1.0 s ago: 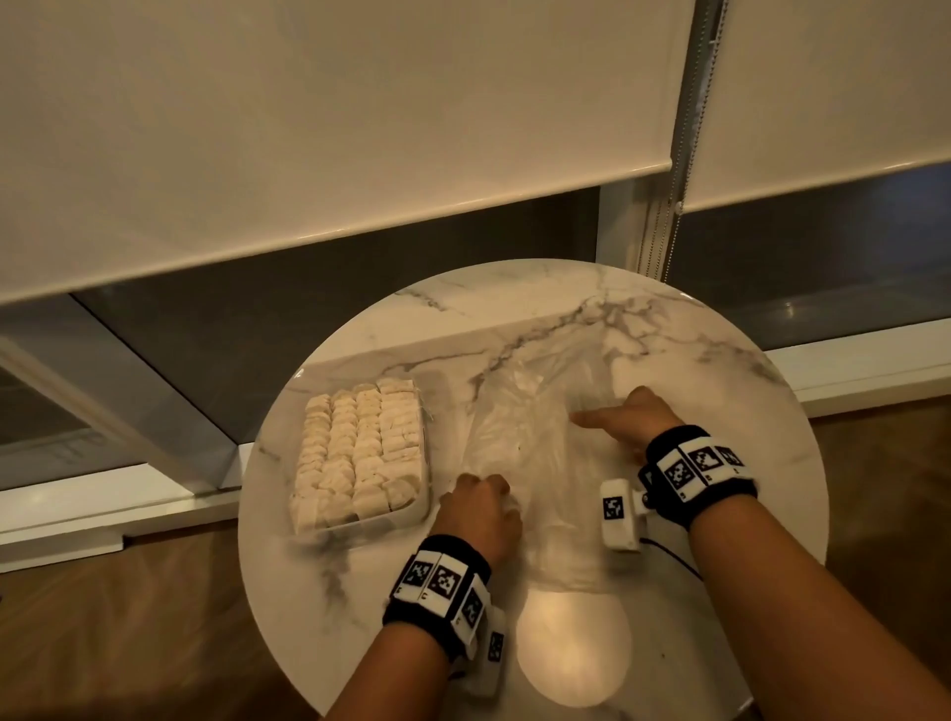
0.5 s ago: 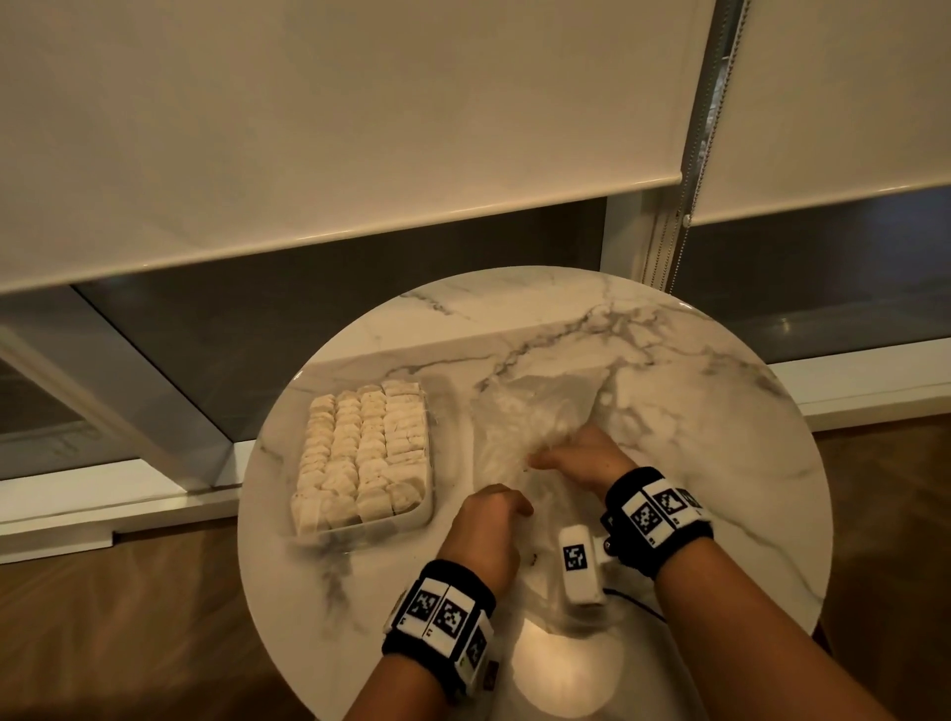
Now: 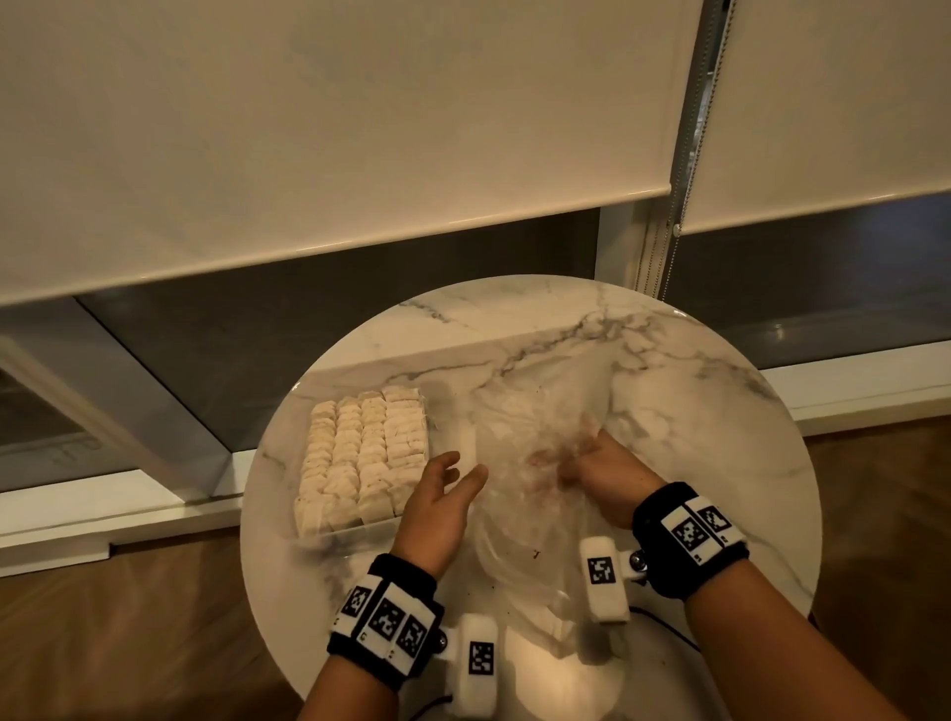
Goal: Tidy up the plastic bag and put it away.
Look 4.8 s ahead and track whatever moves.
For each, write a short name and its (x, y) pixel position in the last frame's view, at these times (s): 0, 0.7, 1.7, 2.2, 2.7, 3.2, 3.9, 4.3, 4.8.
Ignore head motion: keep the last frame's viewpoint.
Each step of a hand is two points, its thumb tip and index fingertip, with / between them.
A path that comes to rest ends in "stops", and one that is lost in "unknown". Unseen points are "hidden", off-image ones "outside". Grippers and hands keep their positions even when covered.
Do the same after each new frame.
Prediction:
clear plastic bag: (538, 468) (516, 405) (537, 419) (548, 426) (511, 418) (527, 440) (516, 450) (545, 442) (519, 420)
left hand: (486, 460)/(464, 447) (544, 490)/(528, 462) unknown
right hand: (561, 487)/(536, 454) (513, 438)/(504, 430) unknown

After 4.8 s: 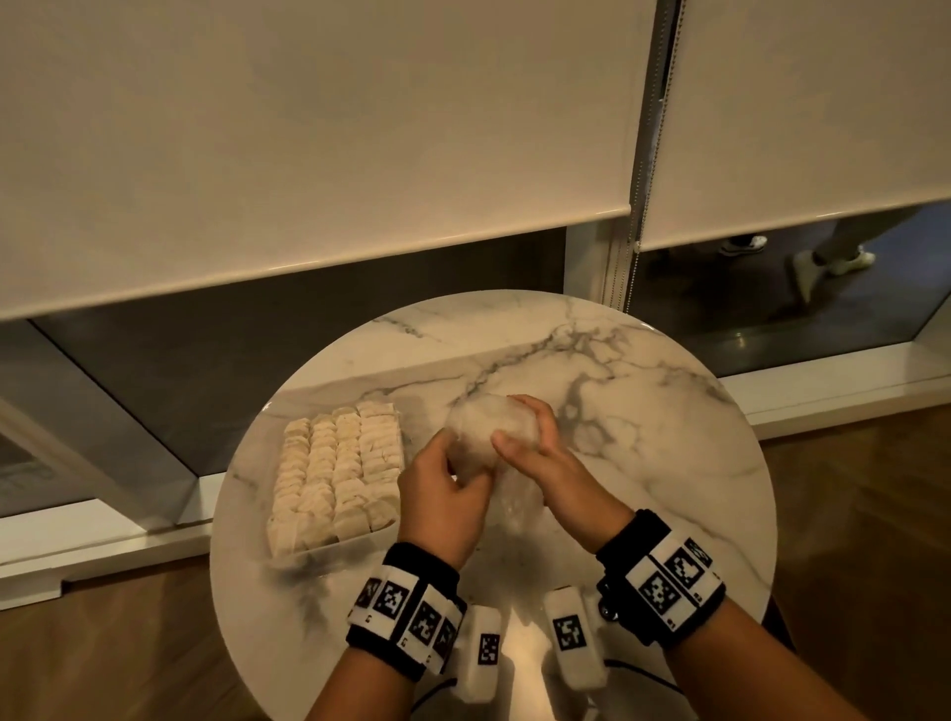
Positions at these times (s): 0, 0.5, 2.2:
clear plastic bag: (492, 431) (490, 469) (746, 595)
left hand: (491, 461)/(487, 451) (512, 498)/(469, 421) (667, 535)/(670, 443)
right hand: (494, 436)/(504, 403) (472, 470)/(452, 438) (747, 591)/(753, 601)

